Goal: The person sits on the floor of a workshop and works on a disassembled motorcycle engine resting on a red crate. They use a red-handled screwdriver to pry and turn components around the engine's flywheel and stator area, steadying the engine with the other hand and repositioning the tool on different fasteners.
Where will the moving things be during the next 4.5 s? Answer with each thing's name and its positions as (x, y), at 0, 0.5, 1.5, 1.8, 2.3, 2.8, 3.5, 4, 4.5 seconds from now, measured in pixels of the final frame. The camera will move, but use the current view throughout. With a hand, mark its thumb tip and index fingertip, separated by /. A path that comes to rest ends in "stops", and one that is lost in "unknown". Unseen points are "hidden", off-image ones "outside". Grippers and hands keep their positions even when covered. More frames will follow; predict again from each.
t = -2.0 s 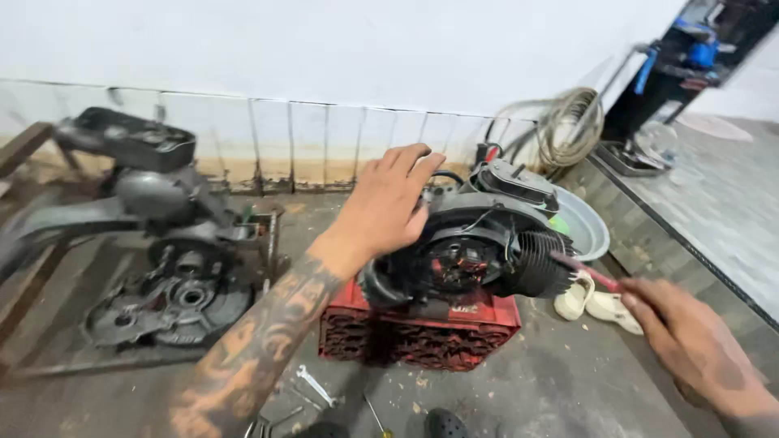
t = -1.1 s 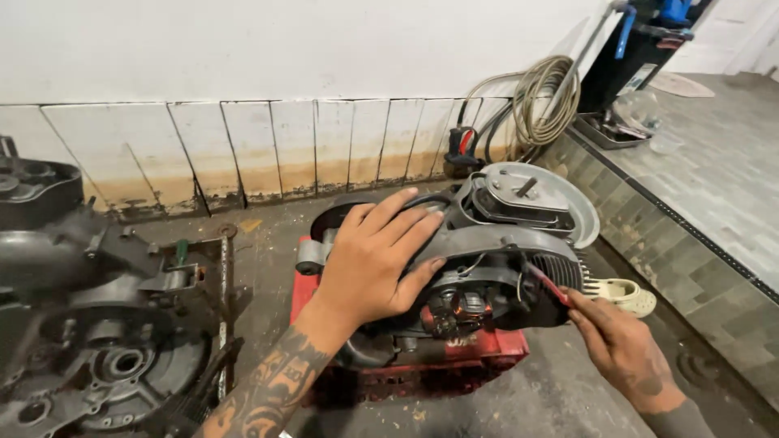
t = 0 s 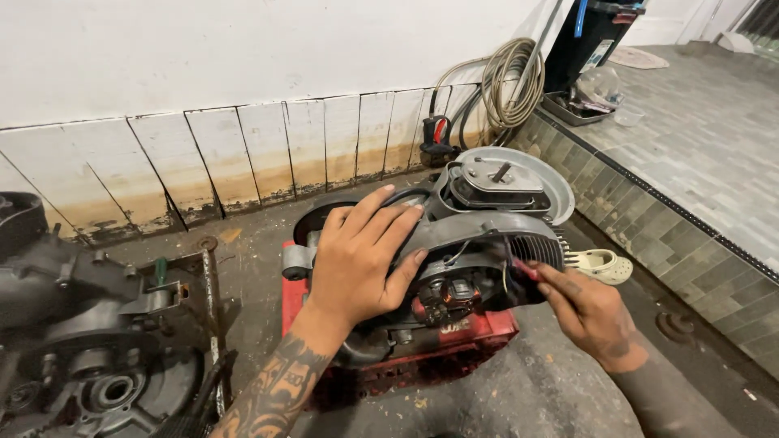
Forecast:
red-handled screwdriver: (526, 269) (535, 280) (416, 310) (389, 332) (482, 343) (415, 348) (401, 353) (413, 355) (413, 352)
left hand: (423, 249)/(419, 204) (418, 251)/(419, 206) (340, 308)/(339, 266) (354, 316)/(354, 269) (357, 327)/(350, 288) (348, 327)/(348, 289) (338, 329)/(354, 290) stops
right hand: (545, 291)/(535, 266) (552, 310)/(547, 287) (465, 346)/(436, 310) (420, 379)/(414, 337) (491, 350)/(477, 333) (444, 374)/(433, 356) (420, 375)/(409, 353) (435, 369)/(427, 358) (436, 370)/(430, 357)

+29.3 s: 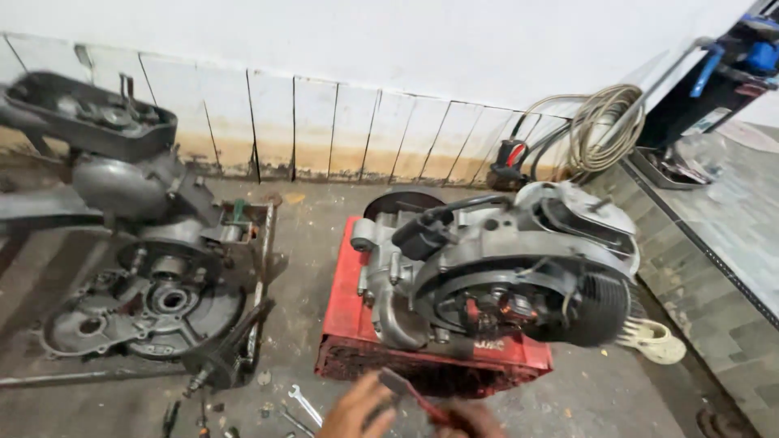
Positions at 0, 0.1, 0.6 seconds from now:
red-handled screwdriver: hidden (464, 404) (599, 389)
left hand: (388, 417)/(396, 391) (371, 420)/(383, 392) outside

